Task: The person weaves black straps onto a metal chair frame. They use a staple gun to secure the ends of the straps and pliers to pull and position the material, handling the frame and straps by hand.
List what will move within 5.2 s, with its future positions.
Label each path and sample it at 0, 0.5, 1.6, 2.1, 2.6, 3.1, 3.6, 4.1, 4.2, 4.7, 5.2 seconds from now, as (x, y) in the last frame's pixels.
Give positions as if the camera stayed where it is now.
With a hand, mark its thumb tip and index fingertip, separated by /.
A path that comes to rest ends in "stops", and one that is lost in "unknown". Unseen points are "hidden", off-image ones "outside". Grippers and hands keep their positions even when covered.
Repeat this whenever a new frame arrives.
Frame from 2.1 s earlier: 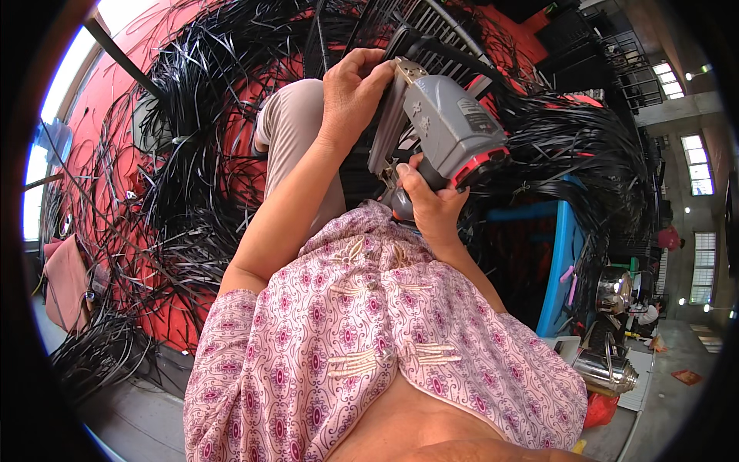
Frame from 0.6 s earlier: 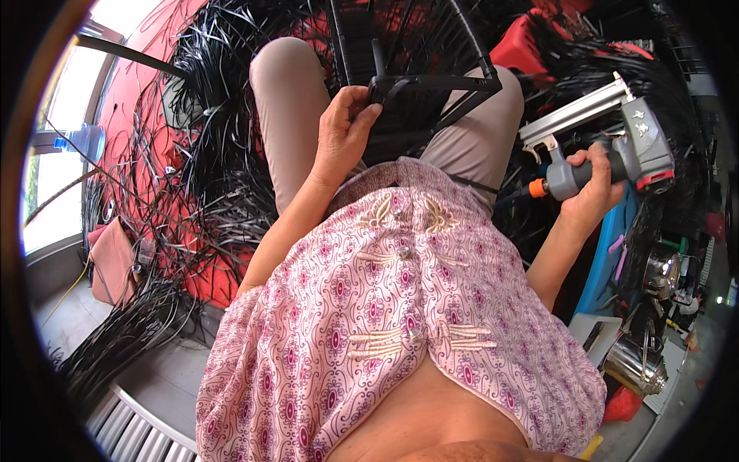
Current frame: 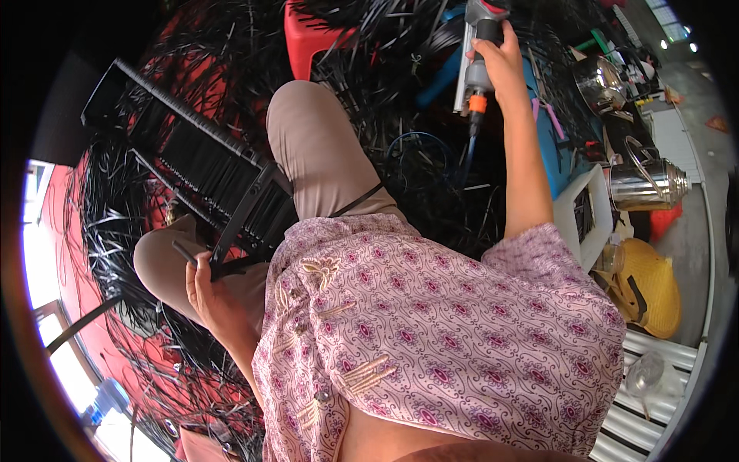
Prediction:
grey pneumatic staple gun: (482, 49) (513, 39) (471, 61) (471, 61) (471, 61) (471, 61) (471, 61) (471, 61) (471, 61) (471, 61) (537, 56)
black metal chair frame with woven straps: (196, 156) (218, 200) (212, 160) (238, 134) (265, 149) (275, 154) (281, 161) (284, 159) (284, 160) (256, 130) (288, 157)
left hand: (207, 270)/(208, 258) (193, 253)/(208, 244) (257, 237)/(267, 237) (234, 192)/(242, 198) (230, 215)/(240, 213) (234, 225)/(232, 226) (251, 228)/(245, 231) (255, 227)/(260, 231) (255, 226)/(259, 228) (249, 235)/(250, 233) (260, 228)/(263, 229)
right hand: (472, 43)/(494, 20) (501, 36)/(510, 29) (192, 99)/(200, 103) (214, 33)/(224, 28) (273, 33)/(278, 29) (285, 66)/(294, 52) (290, 91)/(300, 80) (289, 94)/(302, 74) (288, 98)/(301, 69) (331, 61)/(374, 20) (531, 55)/(545, 54)

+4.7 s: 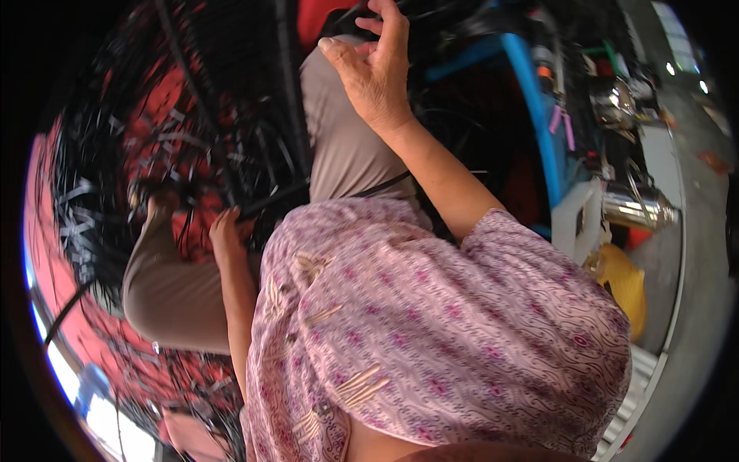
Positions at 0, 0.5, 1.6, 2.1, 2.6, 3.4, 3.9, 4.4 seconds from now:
grey pneumatic staple gun: (543, 49) (550, 47) (234, 188) (251, 168) (252, 164) (256, 163) stops
black metal chair frame with woven straps: (242, 98) (276, 128) (293, 100) (304, 50) (306, 46) (309, 47) (312, 40) (311, 39)
left hand: (233, 211)/(234, 208) (245, 204)/(248, 205) (259, 184)/(262, 185) (273, 167)/(276, 168) (277, 161)/(280, 163) (285, 161)/(288, 162) (285, 158)/(288, 159) (286, 155)/(289, 157)
right hand: (335, 37)/outside (545, 45)/(560, 47) (279, 147)/(285, 138) (272, 122)/(284, 120) (275, 128)/(286, 123) (282, 130)/(292, 126) (283, 124)/(294, 117) (286, 124)/(296, 119)

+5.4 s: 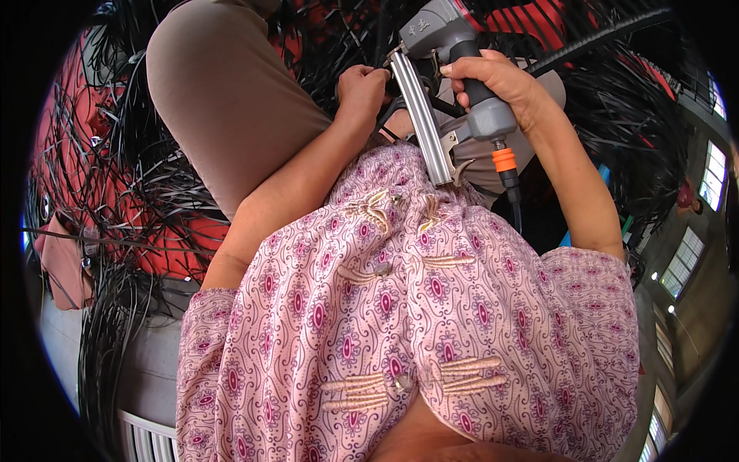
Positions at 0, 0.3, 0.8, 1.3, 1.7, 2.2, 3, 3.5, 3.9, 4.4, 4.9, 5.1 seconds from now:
grey pneumatic staple gun: (450, 76) (449, 78) (449, 75) (449, 75) (447, 75) (447, 75) (663, 259) (634, 212) (627, 217) stops
black metal chair frame with woven straps: (502, 29) (503, 27) (505, 26) (506, 26) (505, 26) (502, 29) outside outside outside (446, 35) (445, 37) (439, 34)
pink-handled cutting pliers: hidden hidden hidden hidden hidden hidden (589, 244) (589, 244) (589, 244) (591, 252) (669, 213) (519, 46)
left hand: (384, 72)/(383, 75) (386, 71)/(384, 74) (389, 72)/(386, 74) (389, 72)/(386, 74) (389, 72)/(386, 74) (389, 70)/(387, 73) (338, 32)/(334, 46) (332, 35)/(330, 44) (337, 32)/(335, 26) (365, 34)/(357, 27) (359, 24)/(361, 27) (359, 26)/(358, 27)
right hand: (444, 69)/(457, 76) (449, 71)/(457, 76) (449, 67)/(454, 69) (449, 64)/(453, 67) (448, 63)/(456, 68) (445, 66)/(458, 72) (624, 196)/(632, 181) (619, 187)/(615, 187) (593, 237)/(592, 240) (586, 244)/(581, 248) (654, 229)/(651, 208) (532, 61)/(515, 42)

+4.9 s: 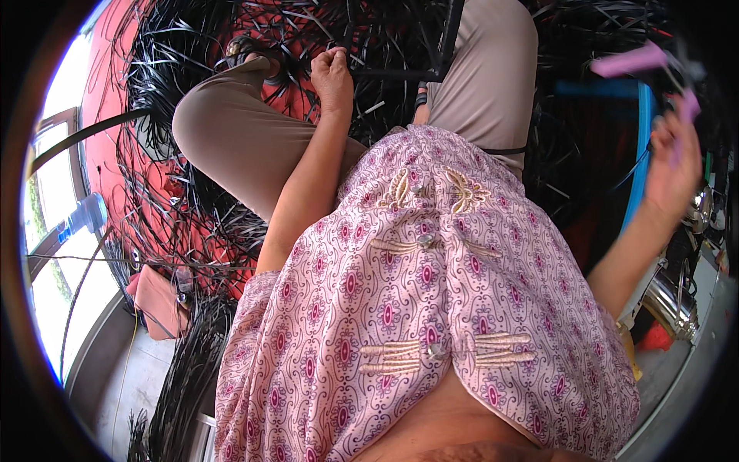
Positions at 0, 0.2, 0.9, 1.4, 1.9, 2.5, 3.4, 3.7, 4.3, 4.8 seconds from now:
black metal chair frame with woven straps: (402, 29) (396, 29) (412, 28) (417, 22) (415, 22) (410, 18) (413, 22) (415, 24) outside outside
pink-handled cutting pliers: (664, 72) (400, 10) (342, 29) (361, 37) (358, 23) (375, 39) (382, 62) (381, 62) outside outside
left hand: (336, 51)/(341, 52) (337, 53)/(340, 53) (350, 54)/(351, 53) (350, 51)/(354, 48) (354, 53)/(352, 38) (332, 46)/(348, 47) (328, 49)/(350, 55) (328, 48)/(337, 43) (314, 0)/outside outside
right hand: (683, 117)/(673, 96) (429, 12)/(419, 5) (346, 52)/(343, 41) (375, 47)/(361, 39) (350, 40)/(354, 39) (371, 59)/(390, 42) (381, 88)/(400, 63) (383, 89)/(401, 61) outside outside

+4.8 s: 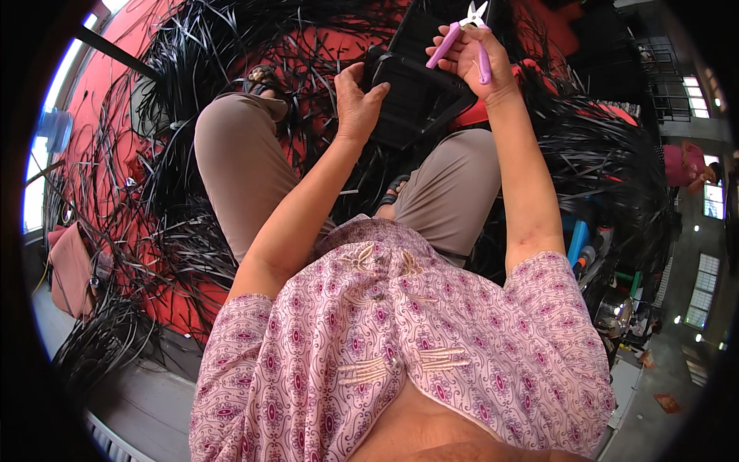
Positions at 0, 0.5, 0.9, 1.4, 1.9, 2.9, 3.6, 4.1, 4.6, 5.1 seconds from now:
black metal chair frame with woven straps: (427, 69) (398, 64) (398, 64) (398, 64) (398, 64) (398, 64) (422, 50) (390, 9) outside outside
pink-handled cutting pliers: (466, 38) (443, 75) (414, 101) (411, 95) (421, 104) (456, 158) (593, 251) (574, 262) stops
short black strap end: (387, 55) (381, 61) (384, 69) (381, 74) (386, 70) (335, 93) hidden hidden hidden hidden
left hand: (385, 84)/(362, 63) (373, 73)/(364, 69) (388, 74)/(377, 76) (373, 76)/(381, 79) (377, 75)/(384, 80) (346, 100)/(347, 95) (333, 44)/(321, 22) (335, 29)/(325, 10) (324, 30)/(321, 13) (330, 36)/(326, 16)
right hand: (469, 25)/(445, 30) (446, 69)/(422, 67) (405, 89)/(403, 108) (396, 89)/(400, 102) (408, 96)/(410, 114) (461, 163)/(437, 157) (595, 240)/(591, 250) (590, 245)/(596, 265) (393, 25)/(400, 13) (340, 35)/(345, 24)

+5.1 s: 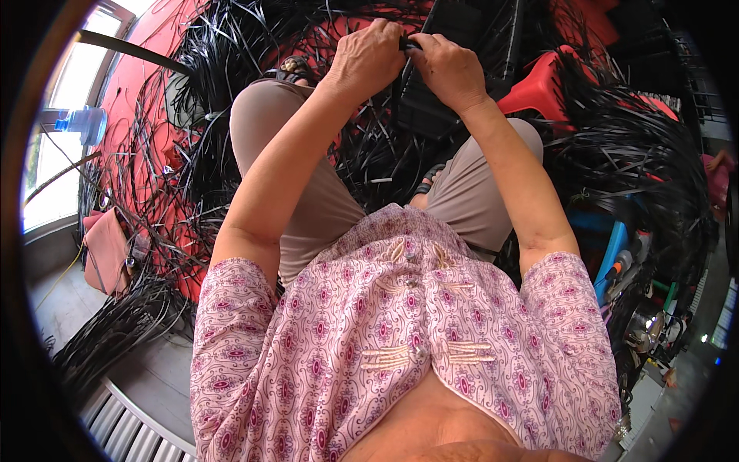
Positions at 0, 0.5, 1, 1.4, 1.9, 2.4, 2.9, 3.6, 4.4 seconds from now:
black metal chair frame with woven straps: (456, 60) (473, 117) (464, 171) (483, 177) (486, 166) (439, 131) (379, 110) (346, 114) (439, 144)
left hand: (400, 52)/(396, 28) (430, 87)/(417, 66) (408, 87)/(411, 63) (407, 82)/(413, 68) (396, 75)/(400, 63) (396, 73)/(396, 58) (395, 77)/(390, 67) (384, 78)/(385, 63) (452, 152)/(467, 146)
right hand: (412, 52)/(416, 40) (437, 78)/(447, 69) (423, 84)/(433, 70) (419, 80)/(424, 66) (405, 73)/(417, 68) (409, 74)/(415, 61) (407, 72)/(410, 60) (399, 76)/(393, 58) (480, 152)/(480, 133)

